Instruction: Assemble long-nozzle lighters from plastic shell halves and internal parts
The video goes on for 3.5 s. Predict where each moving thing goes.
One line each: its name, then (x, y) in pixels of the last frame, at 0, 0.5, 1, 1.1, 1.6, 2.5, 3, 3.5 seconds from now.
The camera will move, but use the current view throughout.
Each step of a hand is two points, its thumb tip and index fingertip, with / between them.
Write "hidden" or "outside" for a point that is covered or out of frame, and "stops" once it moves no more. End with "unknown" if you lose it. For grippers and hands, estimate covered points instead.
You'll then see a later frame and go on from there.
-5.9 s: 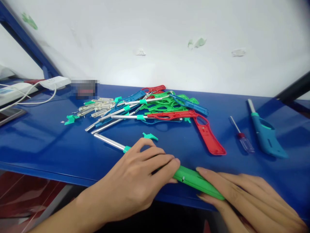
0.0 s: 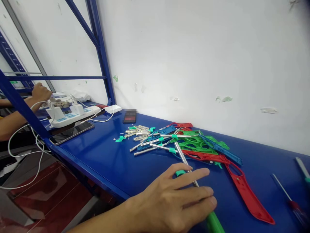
green long-nozzle lighter body: (209, 214) (214, 169) (194, 164) (193, 164) (188, 165) (198, 170) (193, 168) (189, 170)
green plastic shell half: (212, 223) (215, 184) (194, 174) (194, 175) (188, 175) (195, 191) (196, 191) (191, 193)
left hand: (207, 206)/(215, 205) outside/(207, 168) outside/(199, 159) outside/(202, 165) outside/(197, 174) (187, 168)/(187, 153) (198, 172)/(192, 172) (198, 174)/(189, 179)

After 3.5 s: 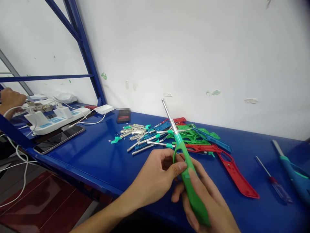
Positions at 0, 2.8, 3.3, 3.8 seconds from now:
green long-nozzle lighter body: (187, 163) (193, 160) (199, 164) (185, 167)
green plastic shell half: (190, 184) (197, 177) (204, 185) (192, 186)
left hand: (196, 166)/(187, 172) outside/(195, 164) (198, 180)/(187, 151) (181, 145)/(189, 150)
right hand: (186, 165)/(175, 158) (195, 180)/(188, 174) (202, 164)/(184, 162) unknown

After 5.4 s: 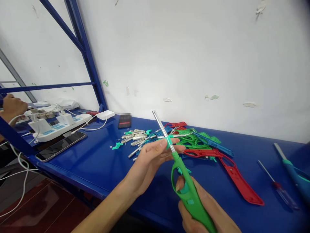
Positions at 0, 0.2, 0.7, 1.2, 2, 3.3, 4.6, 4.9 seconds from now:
green long-nozzle lighter body: (183, 173) (190, 170) (183, 168) (178, 168) (189, 172) (189, 176) (187, 181) (187, 181)
green plastic shell half: (190, 194) (196, 192) (188, 192) (179, 191) (183, 187) (154, 170) (176, 207) (176, 207)
left hand: (167, 138)/(180, 142) (178, 148)/(185, 163) (174, 160)/(170, 177) (170, 159)/(168, 177) (170, 152)/(169, 169) (165, 136)/(165, 136) (187, 167)/(188, 177) (190, 179)/(191, 173)
right hand: (188, 178)/(176, 193) (192, 175)/(176, 188) (189, 179)/(170, 172) (180, 188)/(165, 184) (190, 177)/(173, 183) (193, 178)/(174, 181) (200, 182)/(178, 202) unknown

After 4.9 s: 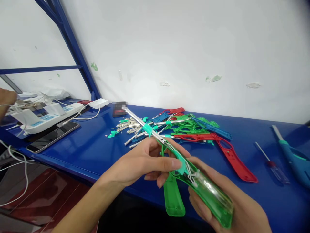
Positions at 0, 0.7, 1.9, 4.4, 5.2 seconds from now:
green long-nozzle lighter body: (184, 166) (188, 165) (187, 164) (192, 179) (189, 178)
left hand: (187, 164)/(188, 157) (191, 163)/(192, 156) (196, 170)/(182, 165) (192, 175)/(201, 173) (167, 172)/(171, 187)

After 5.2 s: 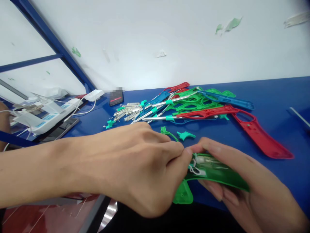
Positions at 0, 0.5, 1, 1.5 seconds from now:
left hand: (163, 161)/(172, 176) (162, 163)/(175, 180) (163, 160)/(171, 180) (164, 161)/(174, 184)
right hand: (204, 149)/(191, 155) (206, 145)/(188, 159) (203, 143)/(188, 154) (201, 142)/(187, 155)

